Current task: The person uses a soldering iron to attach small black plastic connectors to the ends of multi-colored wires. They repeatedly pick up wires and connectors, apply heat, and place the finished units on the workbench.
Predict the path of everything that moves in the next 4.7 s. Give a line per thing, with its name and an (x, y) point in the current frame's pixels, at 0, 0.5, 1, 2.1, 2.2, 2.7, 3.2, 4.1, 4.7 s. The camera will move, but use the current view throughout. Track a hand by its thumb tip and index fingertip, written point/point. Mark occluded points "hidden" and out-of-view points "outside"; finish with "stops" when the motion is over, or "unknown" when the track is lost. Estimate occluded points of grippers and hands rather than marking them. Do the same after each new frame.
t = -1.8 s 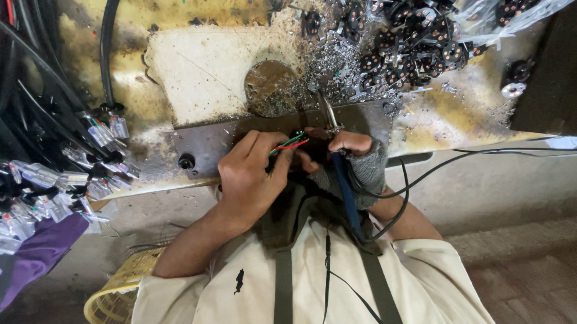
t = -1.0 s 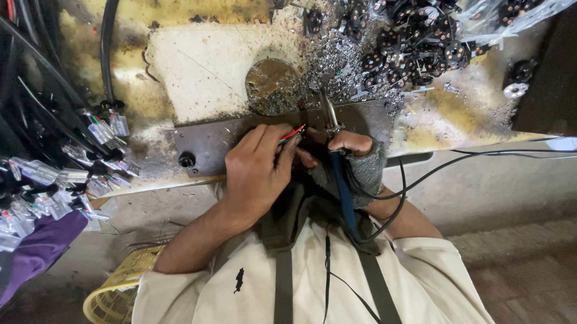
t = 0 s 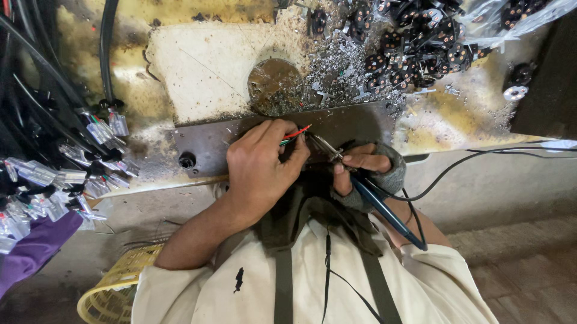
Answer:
blue soldering iron: (362, 184) (384, 105) (386, 134) (370, 159) (363, 166) (357, 163) (353, 154) (332, 162) (343, 168)
black cable with colored wires: (283, 140) (282, 136) (285, 135) (277, 145) (276, 148) (270, 146) (273, 156) (270, 156) (278, 148)
small black round connector: (303, 138) (301, 132) (304, 132) (304, 128) (301, 128) (299, 134) (297, 134) (291, 142) (297, 140)
left hand: (300, 137)/(293, 131) (298, 135)/(290, 129) (302, 136)/(293, 129) (299, 135)/(296, 127) (295, 135)/(293, 129) (291, 138)/(289, 132) (294, 146)/(290, 144) (282, 148)/(279, 148) (293, 145)/(283, 147)
right hand: (341, 163)/(358, 158) (333, 80)/(358, 67) (344, 111)/(380, 91) (362, 129)/(356, 114) (358, 136)/(351, 122) (323, 143)/(339, 121) (305, 146)/(315, 143) (305, 141)/(296, 130) (316, 150)/(325, 129)

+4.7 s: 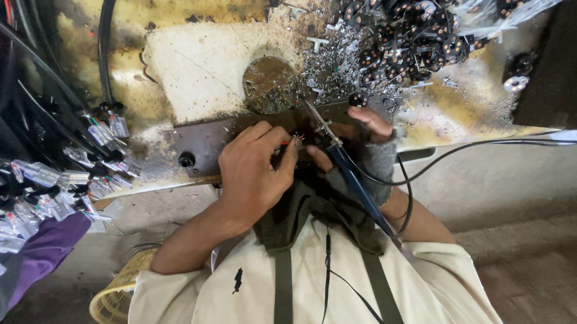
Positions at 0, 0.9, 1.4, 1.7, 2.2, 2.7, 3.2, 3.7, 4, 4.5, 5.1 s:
blue soldering iron: (345, 167) (369, 189) (360, 194) (365, 192) (336, 185) (363, 187) (378, 147) (377, 141) (377, 120) (374, 156) (364, 153)
black cable with colored wires: (279, 148) (285, 150) (285, 148) (285, 146) (286, 146) (285, 146) (285, 144) (278, 148) (254, 151) (299, 143) (299, 141)
small black round connector: (298, 139) (299, 137) (300, 135) (300, 134) (301, 134) (301, 135) (301, 133) (293, 136) (270, 136) (311, 132) (310, 130)
small black round connector: (357, 99) (357, 99) (357, 99) (357, 99) (357, 99) (357, 99) hidden hidden hidden (328, 132) (329, 130)
left hand: (294, 144)/(284, 146) (301, 142)/(289, 149) (301, 141)/(289, 147) (302, 140)/(289, 144) (300, 141)/(288, 144) (300, 141)/(288, 144) (299, 138)/(288, 141) (292, 142)/(281, 146) (267, 142)/(256, 152) (311, 140)/(299, 142) (311, 139)/(299, 140)
right hand: (318, 148)/(326, 127) (340, 164)/(352, 158) (338, 169)/(349, 164) (337, 170)/(346, 164) (323, 178)/(336, 177) (343, 156)/(349, 156) (368, 128)/(366, 112) (349, 132)/(355, 112) (341, 113)/(363, 102) (332, 132)/(369, 117) (326, 133)/(360, 120)

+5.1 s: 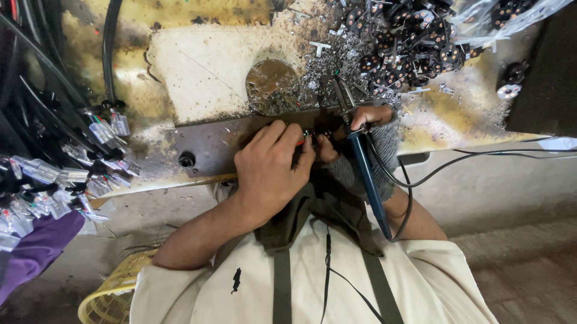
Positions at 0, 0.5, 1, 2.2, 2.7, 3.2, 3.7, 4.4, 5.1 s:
blue soldering iron: (361, 157) (353, 161) (365, 152) (393, 153) (379, 138) (373, 153) (381, 157) (366, 158) (359, 161)
black cable with colored wires: (297, 144) (271, 164) (251, 152) (292, 173) hidden hidden hidden hidden hidden
black cable with colored wires: hidden hidden hidden hidden hidden hidden (308, 149) (281, 156) (276, 166)
small black round connector: (307, 133) (303, 138) (291, 150) hidden hidden hidden hidden hidden hidden
small black round connector: (327, 134) (325, 136) (321, 130) (308, 132) stops
left hand: (308, 143)/(297, 143) (286, 159)/(264, 129) (264, 147)/(250, 146) (246, 191)/(253, 182) unknown
right hand: (323, 137)/(357, 125) (321, 138)/(348, 128) (321, 130)/(359, 119) (349, 123)/(397, 114) (335, 110)/(373, 100) (338, 126)/(368, 123) (337, 142)/(377, 128) (312, 143)/(313, 140) (309, 146)/(310, 148)

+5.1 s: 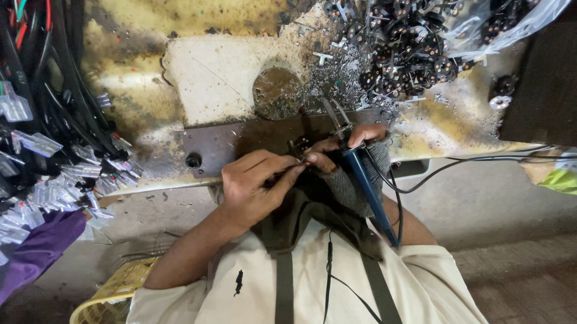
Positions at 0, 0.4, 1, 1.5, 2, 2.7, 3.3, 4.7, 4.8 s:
blue soldering iron: (359, 171) (338, 178) (362, 198) (364, 202) (363, 199) (352, 200) (356, 186) (357, 160) (353, 165)
black cable with colored wires: (278, 174) (254, 131) (280, 161) (285, 159) (285, 156) (283, 155) (283, 155) (283, 168) (277, 171)
left hand: (297, 165)/(292, 159) (272, 122)/(264, 127) (296, 150)/(290, 148) (301, 152)/(293, 148) (302, 152)/(294, 145) (304, 148)/(294, 144) (302, 149)/(293, 145) (300, 157)/(296, 151) (298, 157)/(293, 153)
right hand: (310, 156)/(312, 157) (318, 156)/(316, 152) (340, 175)/(355, 168) (336, 175)/(348, 170) (337, 173)/(347, 171) (344, 178)/(343, 181) (340, 168)/(356, 165) (305, 154)/(311, 148) (303, 152)/(317, 143)

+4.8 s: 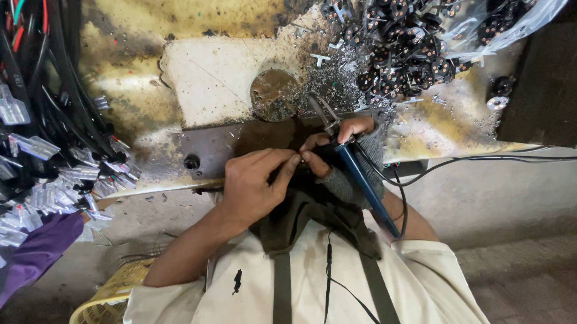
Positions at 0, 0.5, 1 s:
blue soldering iron: (352, 165) (356, 172) (331, 179)
black cable with colored wires: (276, 171) (257, 158) (282, 157)
small black round connector: hidden (288, 170) (291, 146)
left hand: (296, 157)/(292, 153) (277, 146)/(272, 150) (289, 156)/(285, 152)
right hand: (302, 152)/(315, 142) (306, 161)/(318, 149) (306, 163)/(320, 147)

